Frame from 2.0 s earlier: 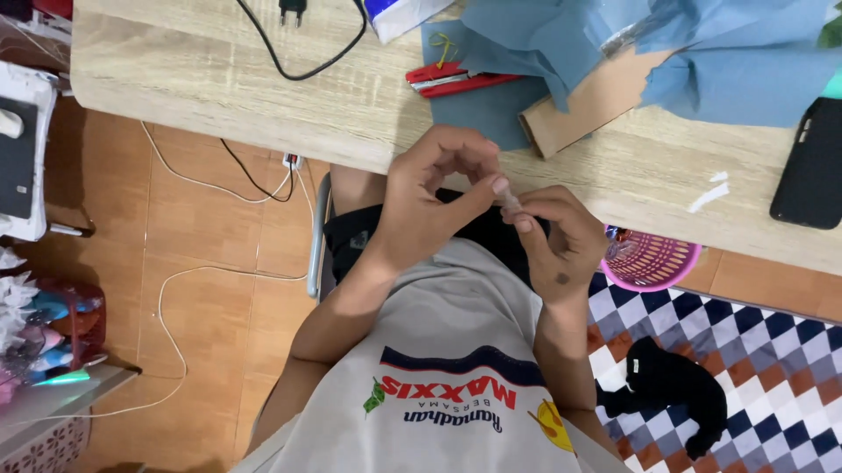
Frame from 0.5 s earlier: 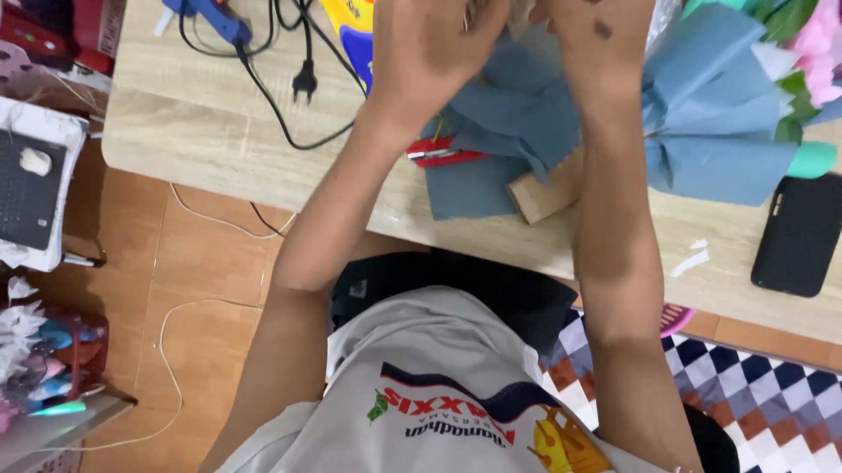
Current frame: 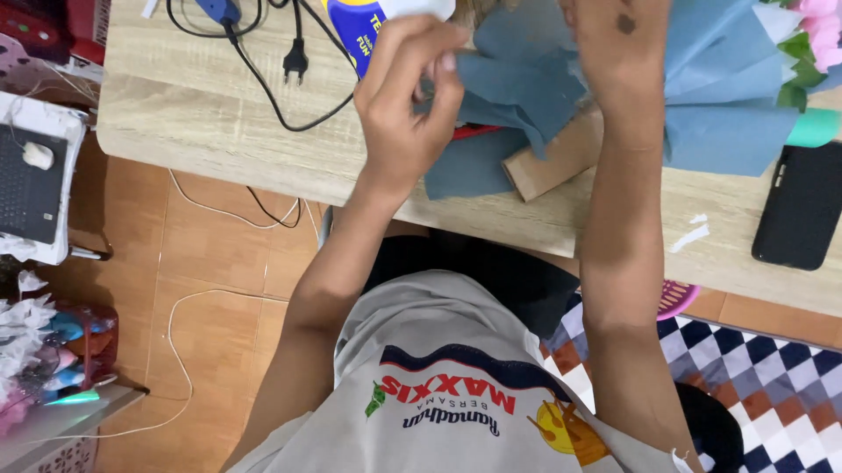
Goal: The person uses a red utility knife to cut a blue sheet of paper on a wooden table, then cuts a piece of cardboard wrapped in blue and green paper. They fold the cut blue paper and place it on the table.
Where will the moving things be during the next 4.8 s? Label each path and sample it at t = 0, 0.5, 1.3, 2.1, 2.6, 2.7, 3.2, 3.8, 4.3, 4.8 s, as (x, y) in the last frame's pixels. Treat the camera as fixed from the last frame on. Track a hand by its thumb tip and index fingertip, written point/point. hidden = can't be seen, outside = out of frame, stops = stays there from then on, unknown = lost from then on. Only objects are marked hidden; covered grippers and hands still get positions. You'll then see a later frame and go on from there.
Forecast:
blue paper sheet: (513, 92) (513, 92) (480, 108) (487, 200) (592, 282) (589, 293) (547, 325) (515, 156) (499, 151) (441, 136)
blue paper sheet: (533, 37) (533, 37) (593, 66) (555, 157) (520, 169) (531, 168) (582, 225) (642, 227) (644, 218) (744, 251)
left hand: (442, 52)/(464, 38) (466, 146)/(466, 123) (435, 125)/(452, 158) (434, 184)/(457, 178) (533, 281)/(546, 284) (533, 292)/(551, 293) (483, 288)/(503, 294) (493, 222)/(485, 215) (478, 199)/(460, 214) (391, 164)/(367, 192)
right hand: outside/(579, 23) (575, 5)/(589, 40) (599, 115)/(610, 102) (556, 215)/(605, 158) (547, 203)/(577, 200) (558, 202)/(587, 201) (615, 264)/(584, 175) (535, 199)/(588, 190) (588, 206)/(621, 204) (716, 236)/(732, 233)

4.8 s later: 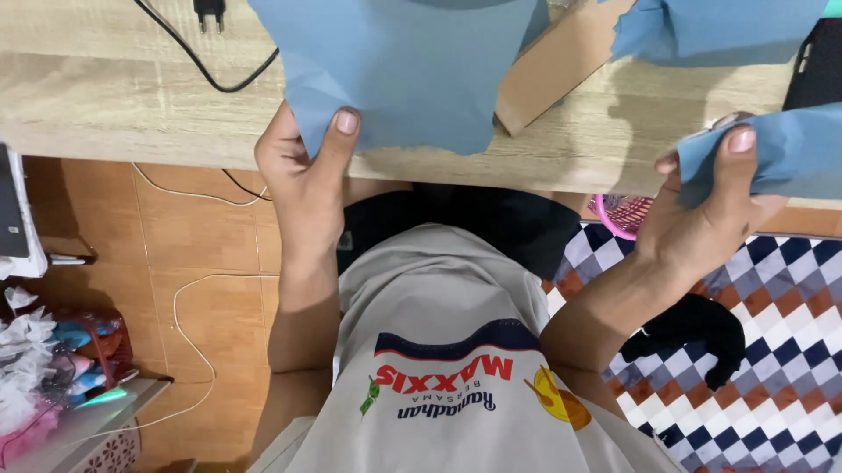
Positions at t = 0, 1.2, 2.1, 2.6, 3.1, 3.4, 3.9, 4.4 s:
blue paper sheet: (401, 66) (433, 78) (516, 112) (514, 119) (504, 102) (493, 99) (502, 99) (486, 86)
strip of clear tape: hidden (424, 168) (460, 171) (474, 168) (486, 163) (490, 161) (494, 166) (505, 152)
left hand: (346, 112)/(326, 150) (375, 113)/(378, 125) (457, 134)/(441, 170) (458, 142)/(448, 174) (448, 143)/(448, 172) (455, 139)/(454, 167) (468, 151)/(458, 169) (455, 144)/(455, 176)
right hand: (740, 138)/(757, 132) (579, 120)/(573, 121) (468, 174)/(464, 170) (489, 168)/(489, 163) (504, 153)/(500, 150) (507, 167)/(488, 155) (468, 178)/(489, 152) (505, 154)/(517, 138)

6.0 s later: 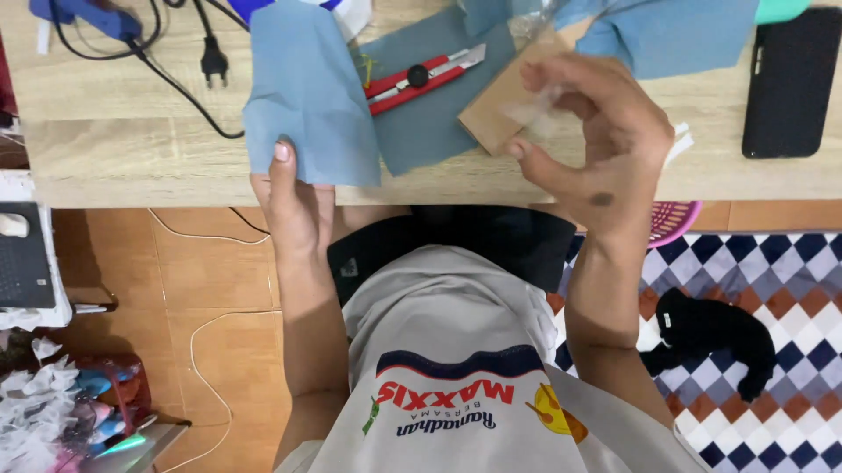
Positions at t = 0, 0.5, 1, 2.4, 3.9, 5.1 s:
blue paper sheet: (309, 99) (314, 89) (312, 74) (362, 115) (390, 91) (418, 113)
left hand: (287, 143)/(288, 108) (295, 127)/(311, 104) (303, 109)/(311, 101) (440, 159)/(419, 137) (456, 151)/(439, 138) (446, 145)/(444, 146)

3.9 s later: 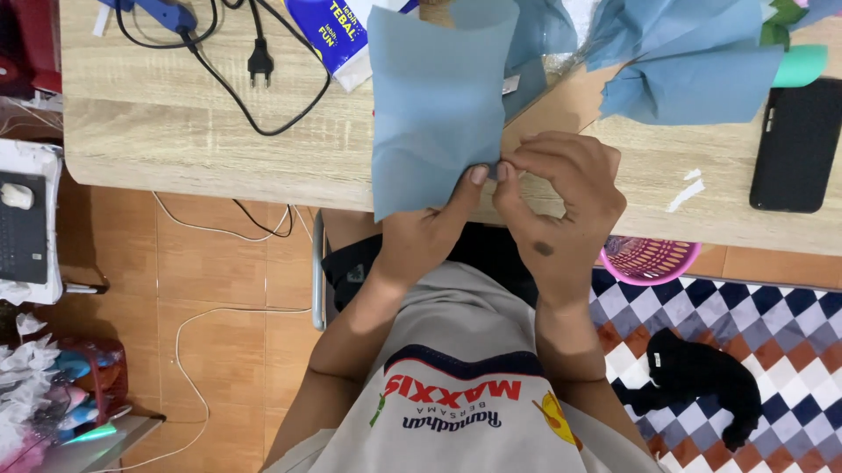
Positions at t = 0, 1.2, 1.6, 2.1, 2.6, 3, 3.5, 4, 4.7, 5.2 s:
blue paper sheet: (437, 112) (462, 134) (458, 134) (442, 121) (411, 128) (449, 147) (436, 137) (425, 129) (273, 101) (295, 97)
left hand: (490, 174)/(475, 160) (484, 167)/(483, 168) (483, 163)/(482, 162) (483, 167)/(482, 164) (468, 170)/(463, 148) (480, 182)/(483, 184) (476, 177)/(477, 174) (483, 169)/(479, 158) (331, 114)/(330, 98) (335, 101)/(327, 74)
right hand: (504, 159)/(504, 162) (500, 151)/(499, 155) (501, 149)/(499, 153) (499, 151)/(499, 154) (529, 155)/(523, 162) (507, 166)/(505, 171) (510, 177)/(510, 178) (494, 162)/(501, 162) outside unknown

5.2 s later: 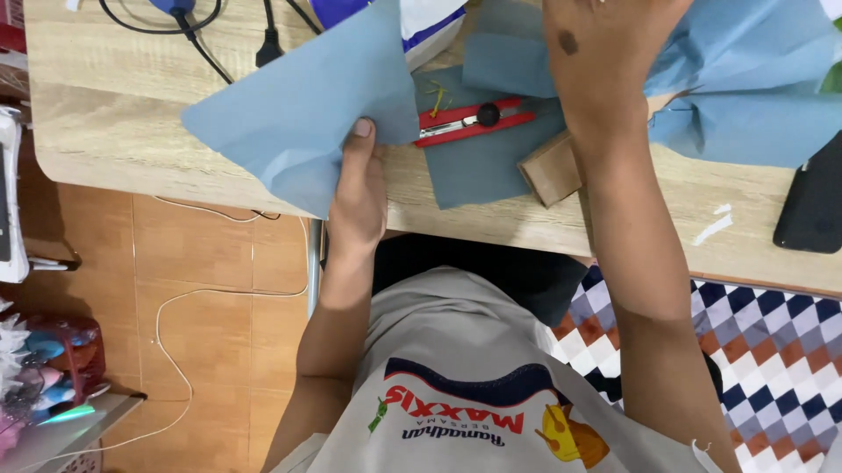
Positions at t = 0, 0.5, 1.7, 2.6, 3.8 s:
blue paper sheet: (313, 112) (343, 116) (440, 179) (358, 192) (481, 143)
blue paper sheet: (507, 55) (507, 55) (507, 55) (546, 128) (561, 123)
red utility knife: (476, 120) (476, 120) (476, 120) (476, 120) (575, 57)
left hand: (361, 121)/(349, 83) (396, 152)/(390, 143) (385, 164)/(394, 152) (317, 164)/(315, 173) (432, 114)/(416, 69)

